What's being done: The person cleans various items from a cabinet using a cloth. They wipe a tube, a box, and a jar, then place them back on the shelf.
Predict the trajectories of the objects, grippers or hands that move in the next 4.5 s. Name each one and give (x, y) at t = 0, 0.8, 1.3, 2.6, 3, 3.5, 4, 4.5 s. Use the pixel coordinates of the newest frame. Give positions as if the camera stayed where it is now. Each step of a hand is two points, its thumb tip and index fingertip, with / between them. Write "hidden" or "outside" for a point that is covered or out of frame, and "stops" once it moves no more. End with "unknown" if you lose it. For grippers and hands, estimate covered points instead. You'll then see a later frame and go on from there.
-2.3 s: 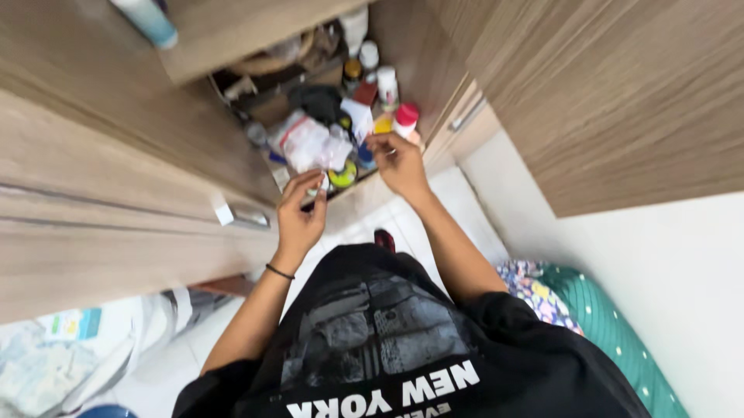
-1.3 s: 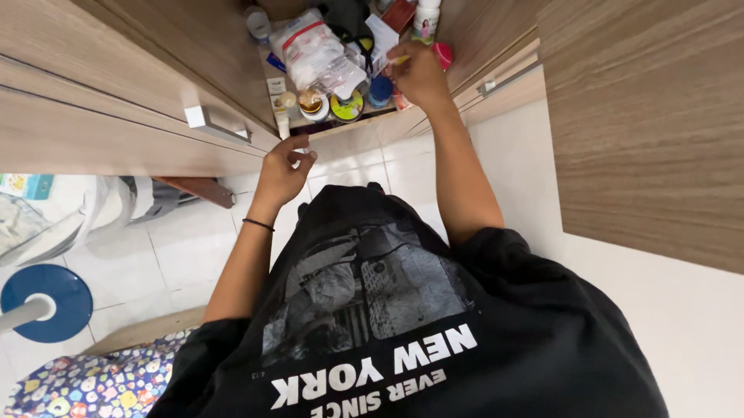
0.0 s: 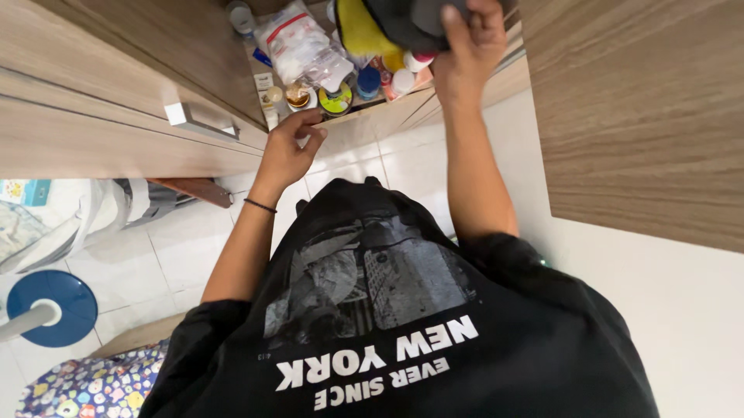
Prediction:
gray and yellow cloth: (401, 21) (497, 126) (477, 128) (383, 130) (386, 138) (418, 105) (368, 86) (378, 75)
white Pure wipes box: hidden (367, 37) (370, 17) (318, 113) (316, 99) (323, 68) (318, 74) (325, 69)
left hand: (323, 133)/(319, 113) (367, 57)/(348, 24) (361, 32)/outside (319, 146)/(311, 64) (325, 138)/(303, 45) (354, 110)/(298, 41) (350, 98)/(302, 65) (361, 103)/(299, 61)
right hand: (444, 17)/(465, 2) (524, 136)/(516, 121) (488, 138)/(500, 128) (369, 127)/(370, 98) (382, 130)/(379, 107) (405, 98)/(421, 73) (355, 92)/(354, 65) (373, 96)/(369, 71)

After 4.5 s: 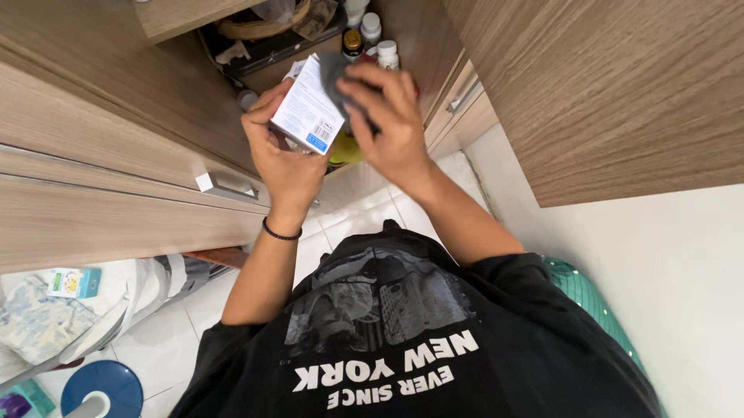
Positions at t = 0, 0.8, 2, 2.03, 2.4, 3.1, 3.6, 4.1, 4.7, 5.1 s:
gray and yellow cloth: (338, 91) (352, 92) (343, 124) (344, 117) (349, 105) (311, 143) (323, 103) (339, 104) (341, 80) (336, 72)
white Pure wipes box: (309, 108) (324, 113) (314, 99) (315, 99) (325, 98) (308, 105) (305, 108) (306, 100) (302, 85) (308, 84)
left hand: (339, 124)/(285, 101) (291, 105)/(322, 94) (277, 102)/(312, 89) (279, 101)/(315, 88) (290, 114)/(316, 93) (268, 110)/(295, 92) (270, 106)/(297, 87) (270, 101)/(298, 84) (275, 93)/(299, 75) (273, 94)/(298, 68)
right hand: (346, 115)/(336, 94) (345, 129)/(331, 109) (353, 141)/(346, 127) (356, 135)/(352, 118) (360, 130)/(353, 112) (334, 154)/(313, 138) (346, 131)/(324, 107) (356, 122)/(340, 102) (348, 104)/(341, 79) (352, 103)/(336, 81)

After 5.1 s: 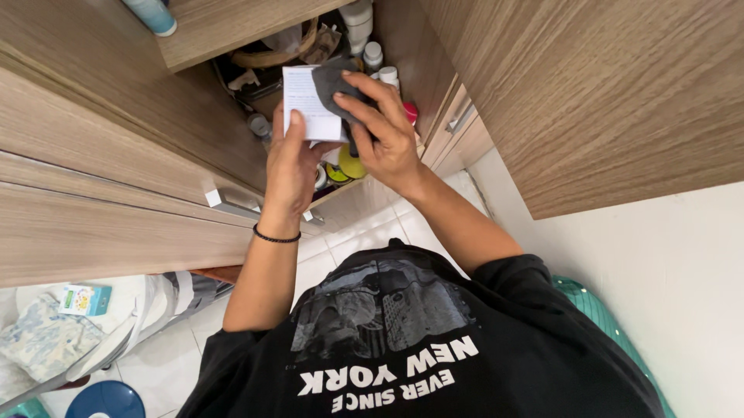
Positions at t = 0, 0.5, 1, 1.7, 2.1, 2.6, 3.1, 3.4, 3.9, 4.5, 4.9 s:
gray and yellow cloth: (337, 93) (325, 94) (348, 126) (367, 142) (368, 175) (364, 106) (349, 119) (351, 78) (305, 70) stops
white Pure wipes box: (312, 104) (304, 116) (308, 137) (314, 132) (335, 132) (299, 122) (247, 94) (254, 108) (262, 110) (324, 87) (308, 11)
left hand: (279, 113)/(302, 91) (265, 111)/(298, 94) (284, 148)/(283, 101) (333, 155)/(250, 108) (366, 163)/(253, 120) (320, 132)/(278, 103) (263, 124)/(217, 87) (268, 138)/(218, 107) (271, 137)/(229, 86) (338, 132)/(274, 56) (343, 81)/(239, 4)
right hand: (352, 122)/(337, 101) (345, 131)/(328, 112) (363, 135)/(347, 113) (358, 128)/(346, 105) (359, 125)/(352, 100) (370, 113)/(369, 88) (383, 79)/(382, 69) (365, 60)/(371, 50) (324, 119)/(311, 70) (352, 120)/(357, 69) (344, 91)/outside

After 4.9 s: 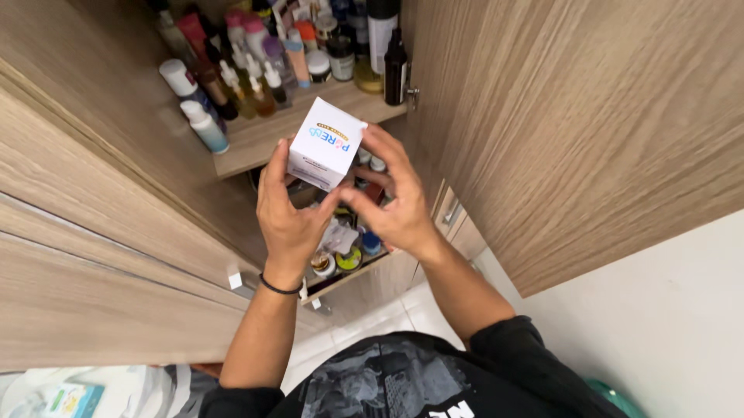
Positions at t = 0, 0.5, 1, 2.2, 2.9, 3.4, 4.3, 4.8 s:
white Pure wipes box: (325, 144) outside outside outside hidden hidden hidden hidden
left hand: (347, 186)/(282, 141) (306, 67)/(261, 1) outside outside (257, 108)/(226, 74) (294, 246)/(284, 231) (314, 261)/(297, 248) (308, 261)/(292, 245)
right hand: (348, 193)/(364, 136) (349, 40)/outside outside outside (338, 95)/(333, 88) (380, 233)/(376, 227) (414, 238)/(405, 226) (360, 210)/(360, 189)

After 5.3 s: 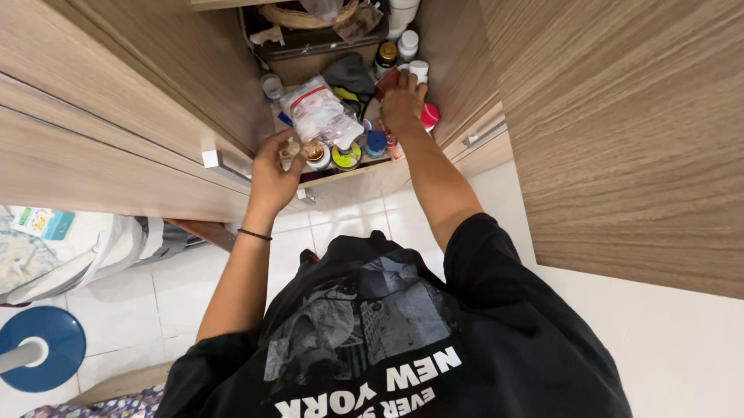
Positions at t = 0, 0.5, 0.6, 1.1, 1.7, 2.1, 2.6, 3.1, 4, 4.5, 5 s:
gray and yellow cloth: (348, 77) (348, 77) (348, 77) (348, 77) (344, 71) (368, 129) (335, 197) (327, 220) (305, 217) (356, 207) (390, 186)
dark red box: (388, 81) (377, 85) (364, 105) (308, 129) (284, 128) (302, 124) (328, 111) (307, 112) (288, 93) (284, 112) (299, 101)
left hand: (305, 155)/(294, 133) (326, 163)/(311, 135) (341, 168)/(322, 127) (320, 157)/(288, 115) (301, 153)/(263, 121) (321, 152)/(279, 104) (338, 159)/(303, 110) (317, 146)/(274, 104) (310, 144)/(259, 105) (309, 144)/(247, 96) (320, 137)/(263, 82)
right hand: (385, 104)/(395, 82) (380, 108)/(397, 98) (372, 130)/(391, 115) (365, 102)/(373, 77) (354, 63)/(362, 54) (402, 91)/(421, 56) (348, 158)/(342, 134) (341, 166)/(321, 143) (320, 156)/(281, 127) (350, 157)/(337, 116) (374, 135)/(359, 97)

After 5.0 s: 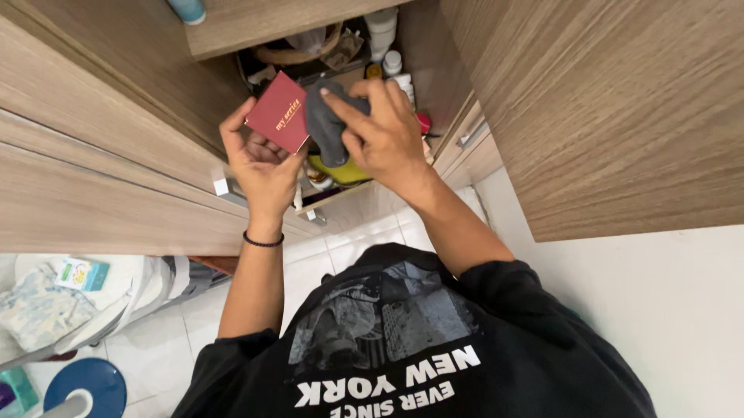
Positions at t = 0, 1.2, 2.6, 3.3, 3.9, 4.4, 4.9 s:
gray and yellow cloth: (329, 122) (341, 177) (488, 248) (460, 219) (424, 242) (417, 236) (428, 220)
dark red box: (281, 113) (305, 132) (477, 231) (452, 221) (432, 214) (413, 210) (416, 196)
left hand: (307, 143)/(250, 103) (310, 157)/(270, 109) (467, 257)/(476, 197) (422, 224)/(445, 199) (424, 234)/(443, 195) (417, 231)/(430, 189) (418, 216)/(423, 178)
right hand: (351, 130)/(328, 95) (365, 173)/(380, 149) (490, 244)/(497, 229) (420, 237)/(439, 214) (432, 237)/(432, 225) (425, 226)/(423, 212) (447, 213)/(436, 201)

